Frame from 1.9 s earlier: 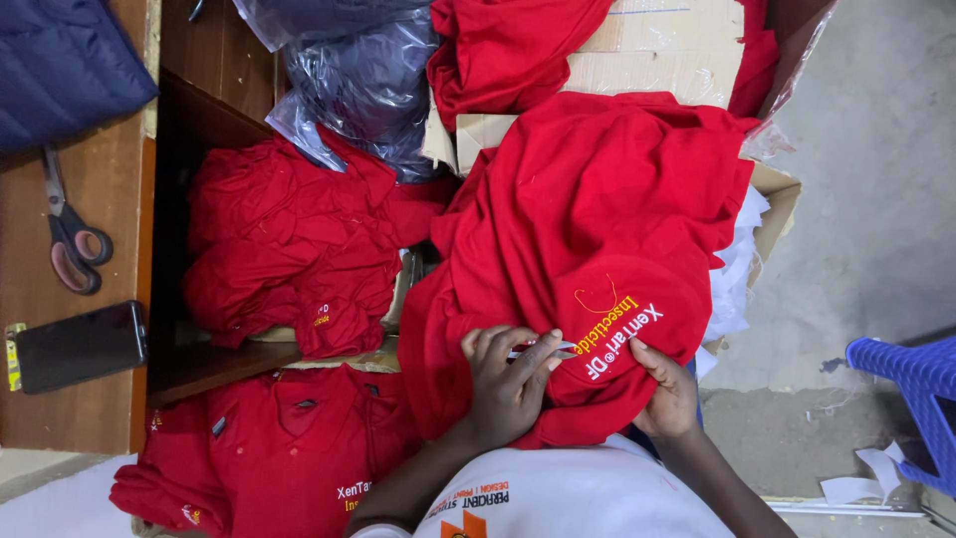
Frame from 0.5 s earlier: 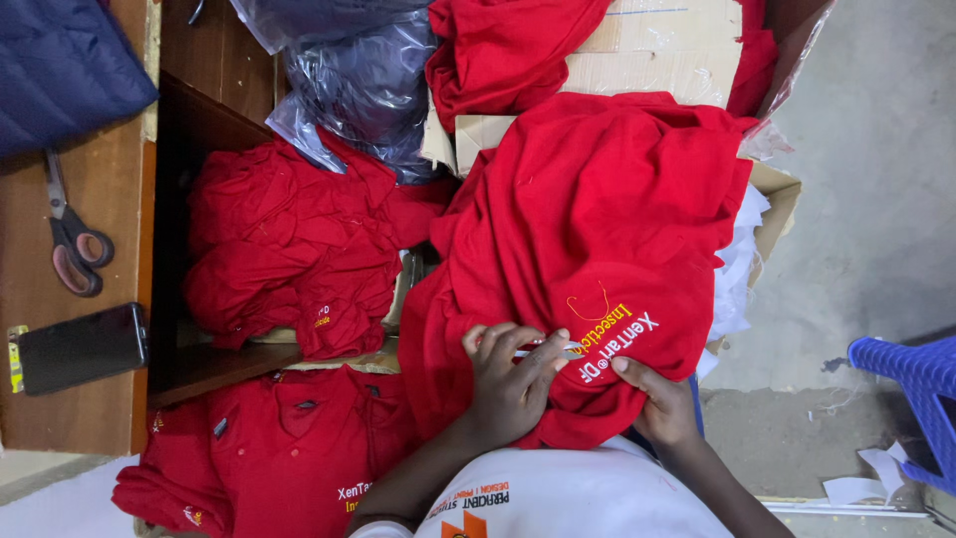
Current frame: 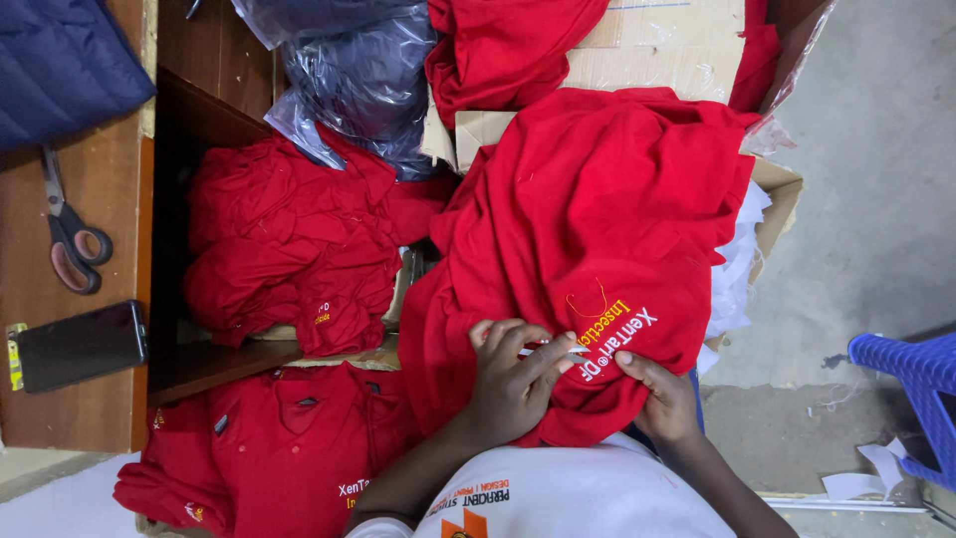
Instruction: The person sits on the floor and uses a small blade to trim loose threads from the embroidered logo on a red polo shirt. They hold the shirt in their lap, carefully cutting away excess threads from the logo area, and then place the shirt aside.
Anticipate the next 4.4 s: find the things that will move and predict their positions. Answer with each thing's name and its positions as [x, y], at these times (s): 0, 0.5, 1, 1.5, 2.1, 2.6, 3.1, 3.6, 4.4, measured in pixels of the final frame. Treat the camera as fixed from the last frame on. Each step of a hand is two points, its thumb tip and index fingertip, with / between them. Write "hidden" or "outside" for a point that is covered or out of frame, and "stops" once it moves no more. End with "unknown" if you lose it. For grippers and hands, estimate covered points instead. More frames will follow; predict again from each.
right hand: [623, 367]/[627, 344] [622, 355]/[625, 325] [620, 354]/[620, 322] stops

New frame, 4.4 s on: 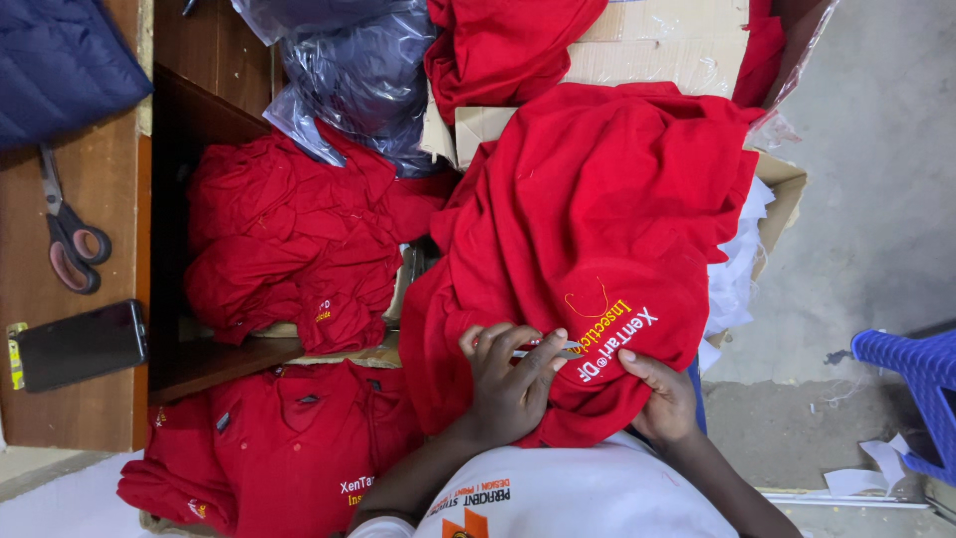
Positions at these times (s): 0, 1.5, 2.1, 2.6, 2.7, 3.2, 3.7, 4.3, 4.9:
left hand: [561, 357]/[561, 334] [560, 357]/[563, 334] [559, 355]/[564, 333] [558, 343]/[565, 332] [560, 343]/[566, 334] [561, 345]/[562, 326] [558, 346]/[563, 323] [557, 347]/[561, 326] [554, 336]/[563, 325]

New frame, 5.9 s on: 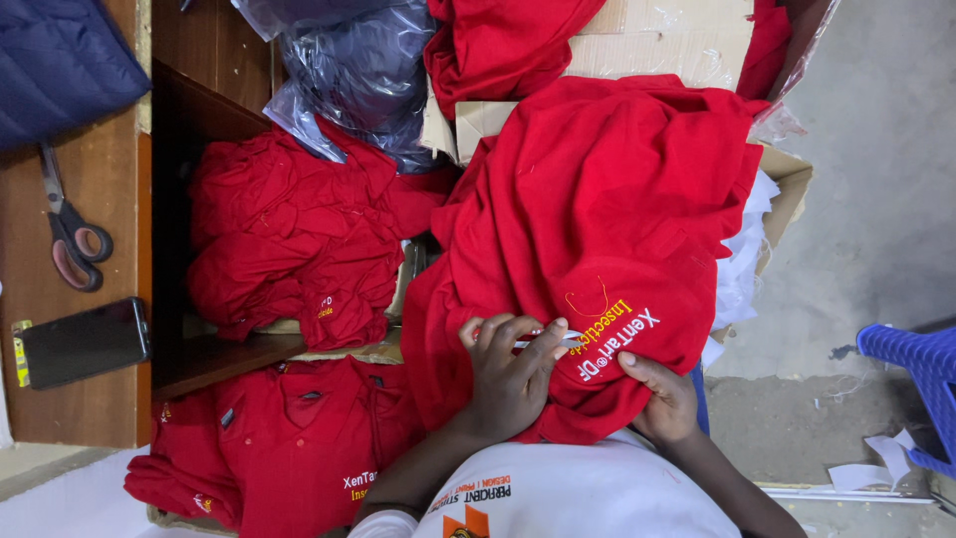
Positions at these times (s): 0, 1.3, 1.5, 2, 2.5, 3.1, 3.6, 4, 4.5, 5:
small metal thread snips: [550, 342] [560, 344] [557, 343] [552, 341] [557, 340] [549, 336] [546, 331] [566, 451] [551, 307] [504, 62]
red embroidered polo shirt: [581, 262] [580, 262] [581, 261] [582, 259] [582, 259] [581, 257] [581, 258] [574, 257] [574, 250] [598, 229]
red embroidered polo shirt: [502, 40] [502, 40] [502, 40] [502, 40] [502, 40] [502, 40] [502, 40] [502, 40] [502, 40] outside
left hand: [558, 343]/[562, 324] [558, 345]/[565, 324] [557, 346]/[565, 323] [557, 347]/[564, 323] [558, 342]/[563, 324] [560, 335]/[560, 320] [554, 331]/[561, 317] [593, 489]/[627, 459] [541, 319]/[569, 307] [509, 84]/[504, 44]
right hand: [623, 356]/[625, 320] [622, 356]/[621, 317] [622, 355]/[620, 316] [622, 355]/[622, 317] [622, 355]/[621, 321] [625, 369]/[627, 342] [617, 354]/[617, 315] [588, 353]/[589, 320] [584, 330]/[576, 318] [587, 293]/[584, 266]

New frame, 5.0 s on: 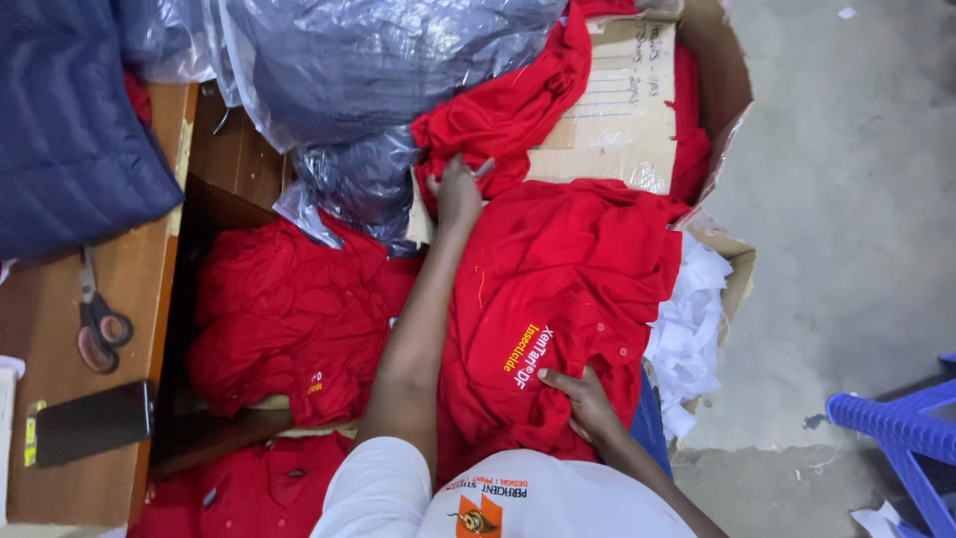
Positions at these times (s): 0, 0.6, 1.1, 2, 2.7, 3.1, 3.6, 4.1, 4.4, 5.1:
small metal thread snips: [478, 172] [448, 446] [401, 421] [492, 411] [495, 383] [554, 411] [510, 375] [517, 389] [517, 389] [524, 401]
red embroidered polo shirt: [553, 314] [623, 329] [623, 329] hidden hidden hidden hidden hidden hidden hidden
red embroidered polo shirt: [505, 117] [457, 393] [448, 429] [463, 351] [514, 327] [499, 338] [491, 342] [494, 347] [490, 359] [490, 366]
left hand: [483, 189]/[478, 158] [514, 447]/[534, 451] [461, 443]/[479, 418] [498, 400]/[518, 375] [517, 388]/[524, 370] [551, 419]/[565, 400] [512, 389]/[514, 354] [509, 398]/[521, 378] [510, 397]/[522, 377] [519, 412]/[526, 384]
right hand: [543, 371]/[543, 346] [570, 330]/[553, 326] [499, 364]/[500, 319] [609, 353]/[599, 332] [601, 399]/[585, 367] [610, 367]/[596, 344] [579, 408]/[567, 368] [598, 405]/[578, 361] [597, 407]/[579, 363] [575, 403]/[577, 359]

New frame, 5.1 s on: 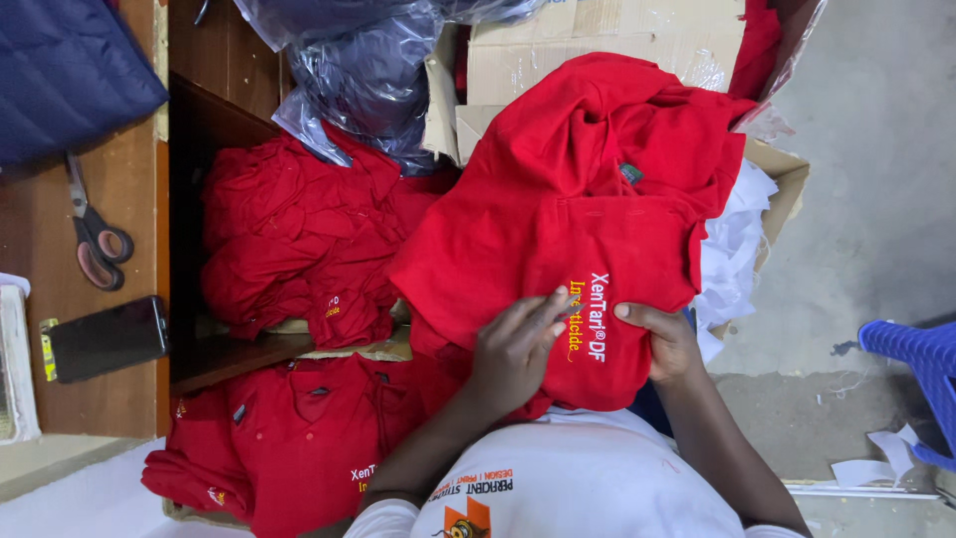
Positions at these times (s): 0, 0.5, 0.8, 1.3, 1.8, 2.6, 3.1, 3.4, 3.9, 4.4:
small metal thread snips: [565, 312] [576, 307] [578, 306] [571, 305] [571, 308] [585, 323] stops
left hand: [559, 325]/[568, 294] [568, 324]/[576, 291] [571, 321]/[579, 288] [563, 317]/[576, 295] [562, 320]/[570, 293] [576, 339]/[585, 307] stops
right hand: [615, 319]/[618, 273] [613, 324]/[615, 277] [614, 323]/[614, 276] [614, 324]/[612, 281] [614, 316]/[617, 273] [610, 306]/[616, 271] [603, 305]/[614, 269] stops

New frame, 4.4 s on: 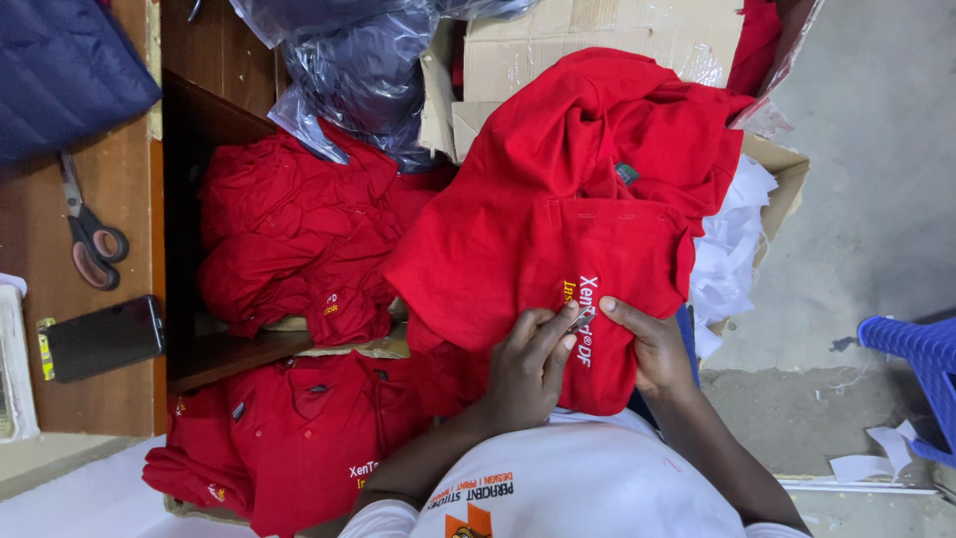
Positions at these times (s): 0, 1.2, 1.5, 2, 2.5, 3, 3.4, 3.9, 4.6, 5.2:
small metal thread snips: [578, 321] [575, 320] [570, 317] [569, 318] [551, 313] stops
left hand: [567, 340]/[577, 305] [571, 335]/[584, 304] [566, 332]/[582, 306] [566, 332]/[580, 305] [553, 330]/[579, 307] [554, 331]/[580, 307] [561, 321]/[579, 310] stops

